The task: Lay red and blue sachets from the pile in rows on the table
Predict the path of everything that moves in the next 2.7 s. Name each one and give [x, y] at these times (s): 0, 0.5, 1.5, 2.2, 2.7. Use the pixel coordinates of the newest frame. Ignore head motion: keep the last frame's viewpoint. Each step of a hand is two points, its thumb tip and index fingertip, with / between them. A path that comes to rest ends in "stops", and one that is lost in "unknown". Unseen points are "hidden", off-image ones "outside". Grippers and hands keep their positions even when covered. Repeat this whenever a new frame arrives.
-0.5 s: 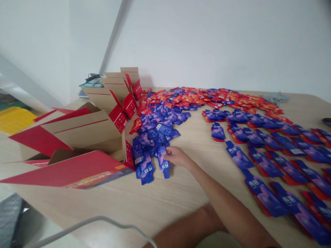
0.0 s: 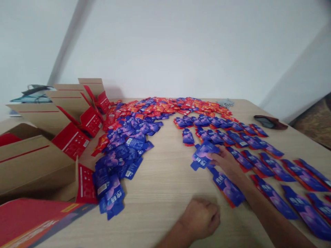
blue sachet: [205, 156] [253, 145] hidden [231, 136] [230, 137]
left hand: [218, 219]/[214, 220] [215, 216]/[213, 219] [213, 216]/[213, 218] [212, 213]/[212, 216] [214, 213]/[210, 216]
right hand: [206, 154]/[208, 149] [255, 149]/[264, 149] unknown

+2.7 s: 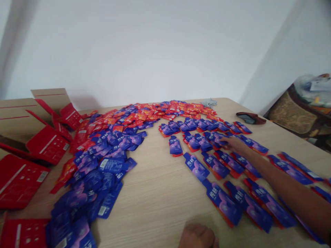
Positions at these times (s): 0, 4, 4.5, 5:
blue sachet: [82, 236] [174, 210] [280, 195] [276, 173]
left hand: [214, 239]/[211, 245] [219, 243]/[215, 247] [216, 238]/[214, 247] [216, 237]/[213, 246]
right hand: [220, 140]/[222, 140] [182, 219]/[179, 205] [275, 182]/[273, 180] unknown

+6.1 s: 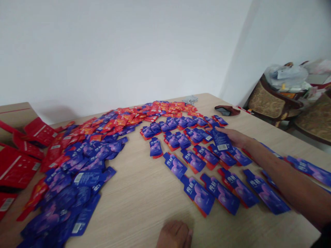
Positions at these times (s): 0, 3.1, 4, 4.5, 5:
blue sachet: [221, 140] [206, 135] stops
blue sachet: [85, 215] [85, 215] [85, 215] [89, 220] [125, 201]
left hand: [189, 231]/[188, 238] [193, 236]/[189, 239] outside/[201, 241] unknown
right hand: [214, 130]/[208, 131] [197, 134]/[197, 129] [88, 216]/[102, 196] [85, 223]/[98, 196] [125, 208]/[122, 194]

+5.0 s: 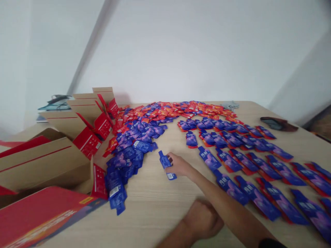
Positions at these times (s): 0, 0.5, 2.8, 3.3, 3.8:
blue sachet: [168, 166] [177, 172] [260, 142] stops
right hand: [166, 171]/[165, 161] [176, 184]/[176, 169] [264, 143]/[267, 143] [263, 142]/[266, 145] [254, 139]/[255, 136]

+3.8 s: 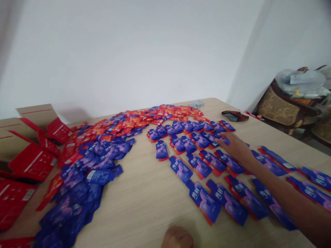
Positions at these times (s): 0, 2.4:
left hand: [195, 245]/outside outside/[202, 244]
right hand: [217, 141]/[218, 136] [148, 221]/[138, 219]

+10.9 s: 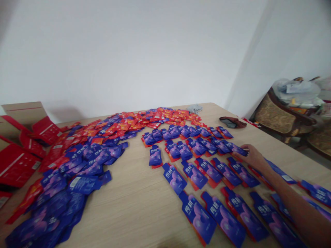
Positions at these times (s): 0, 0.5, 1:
right hand: [235, 152]/[242, 148] [234, 151]/[240, 147] [236, 159]/[238, 147]

